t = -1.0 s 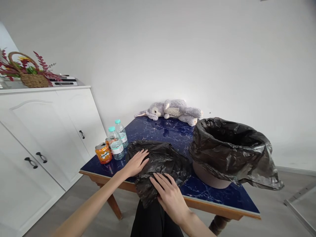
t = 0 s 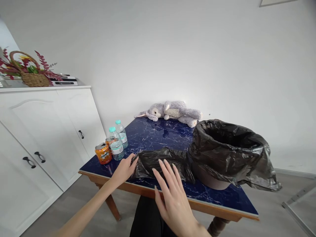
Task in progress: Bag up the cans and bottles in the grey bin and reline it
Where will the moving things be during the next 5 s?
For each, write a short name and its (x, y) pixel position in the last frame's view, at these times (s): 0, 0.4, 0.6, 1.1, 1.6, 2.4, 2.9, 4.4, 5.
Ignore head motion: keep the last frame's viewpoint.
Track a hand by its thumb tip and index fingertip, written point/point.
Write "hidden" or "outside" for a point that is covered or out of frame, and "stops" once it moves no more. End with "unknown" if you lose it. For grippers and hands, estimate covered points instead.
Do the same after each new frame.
empty black trash bag: (162, 165) (154, 162) (153, 162) (159, 167) (169, 161) (168, 164) (165, 167) (165, 152) (172, 147)
left hand: (137, 158)/(137, 160) (138, 172)/(146, 162) (130, 179)/(135, 163) (127, 178)/(139, 178) (162, 168)/(167, 157) (147, 173)/(151, 166) (152, 163)/(151, 167) (142, 161)/(144, 152) (141, 162)/(142, 155)
right hand: (159, 185)/(153, 167) (152, 164)/(153, 156) (160, 163)/(160, 156) (134, 191)/(133, 170) (170, 157)/(178, 146) (165, 192)/(163, 174) (174, 166)/(174, 161) (168, 158)/(169, 152) (160, 159)/(166, 152)

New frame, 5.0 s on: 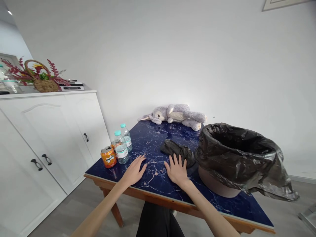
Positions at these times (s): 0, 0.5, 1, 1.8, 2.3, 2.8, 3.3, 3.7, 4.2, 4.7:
empty black trash bag: (178, 151) (187, 147) (187, 146) (188, 146) (184, 146) (184, 146) (184, 146) hidden hidden hidden
grey plastic bin: (229, 170) (229, 170) (229, 170) (229, 170) (229, 170) (227, 169) (209, 162) (187, 158) (179, 157) (180, 158)
translucent black bin liner: (239, 157) (239, 157) (239, 157) (239, 157) (239, 157) (238, 157) (219, 152) (193, 148) (184, 148) (184, 149)
right hand: (166, 163)/(171, 156) (173, 159)/(182, 153) (179, 154)/(190, 153) (182, 153)/(193, 151) (187, 187)/(185, 178) (251, 185)/(247, 186) (230, 179)/(224, 178) (207, 175)/(202, 168) (204, 178)/(202, 181) (203, 180)/(204, 190)

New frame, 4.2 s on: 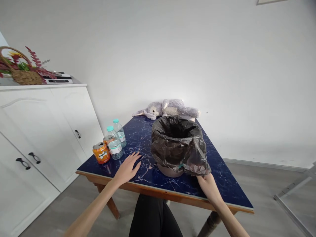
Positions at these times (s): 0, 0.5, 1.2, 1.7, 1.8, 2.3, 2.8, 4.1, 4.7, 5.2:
grey plastic bin: (173, 153) (173, 154) (173, 154) (173, 154) (173, 154) (173, 154) (173, 154) (172, 154) (166, 152) (164, 150)
translucent black bin liner: (177, 144) (178, 145) (178, 145) (178, 145) (178, 145) (178, 145) (178, 145) (174, 145) (166, 143) (163, 142)
clear bottle with teal cap: (114, 144) (114, 144) (114, 144) (114, 144) (114, 144) (114, 144) (114, 144) (116, 146) (134, 105) (159, 133)
left hand: (141, 164)/(143, 156) (141, 164)/(142, 157) (141, 164)/(142, 157) (141, 164)/(142, 157) (141, 164)/(143, 157) (141, 164)/(142, 158) (141, 164)/(143, 158) (117, 133)/(116, 128) (121, 94)/(111, 75) (149, 121)/(151, 120)
right hand: (196, 171)/(194, 175) (195, 173)/(196, 182) (195, 173)/(196, 183) (195, 173)/(196, 183) (194, 173)/(196, 184) (195, 173)/(196, 184) (195, 174)/(196, 184) (197, 142)/(191, 131) (184, 140)/(181, 130) (185, 138)/(180, 130)

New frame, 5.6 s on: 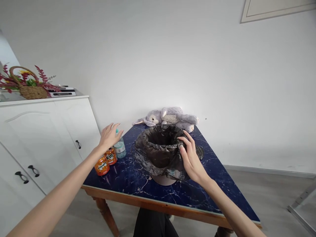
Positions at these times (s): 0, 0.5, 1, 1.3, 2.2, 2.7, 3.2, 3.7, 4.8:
clear bottle with teal cap: (120, 145) (121, 144) (147, 121) (163, 140) stops
orange soda can: (111, 156) (111, 156) (111, 156) (111, 156) (112, 156) (116, 146) (154, 136) (158, 135) hidden
orange soda can: (102, 166) (102, 166) (102, 166) (102, 166) (102, 166) (102, 166) (102, 166) (102, 165) (164, 134)
left hand: (123, 130)/(121, 125) (122, 133)/(122, 131) (141, 113)/(137, 103) (162, 135)/(164, 126) (114, 152)/(113, 147) (117, 143)/(115, 135) (150, 131)/(146, 114) (110, 163)/(106, 153) (141, 127)/(142, 136)

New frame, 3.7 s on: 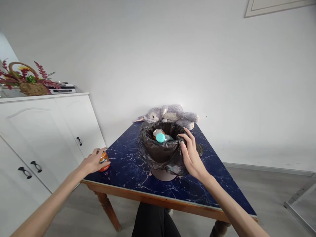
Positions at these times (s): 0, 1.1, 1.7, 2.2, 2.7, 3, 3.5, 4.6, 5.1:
translucent black bin liner: hidden (164, 149) (166, 140) (165, 130) (163, 131) (162, 132) (164, 124) (167, 116) (169, 115)
clear bottle with teal cap: (165, 138) (165, 138) (165, 138) (166, 135) hidden hidden hidden (164, 135) (167, 129)
orange soda can: (103, 161) (164, 132) (167, 130) (165, 128) hidden hidden hidden hidden hidden
left hand: (111, 159)/(107, 150) (142, 124)/(142, 134) (148, 117)/(148, 122) (140, 108)/(139, 111) (141, 117)/(141, 120) (144, 120)/(142, 122) (138, 110)/(133, 116) (139, 98)/(133, 99) (140, 94)/(136, 95)

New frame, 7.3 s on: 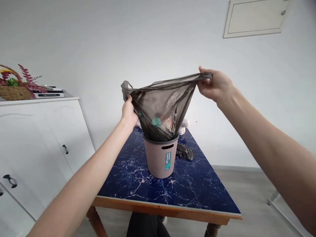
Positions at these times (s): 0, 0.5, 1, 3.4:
translucent black bin liner: (161, 109) (137, 87) (135, 165) (130, 187)
clear bottle with teal cap: (157, 124) (119, 97) hidden hidden

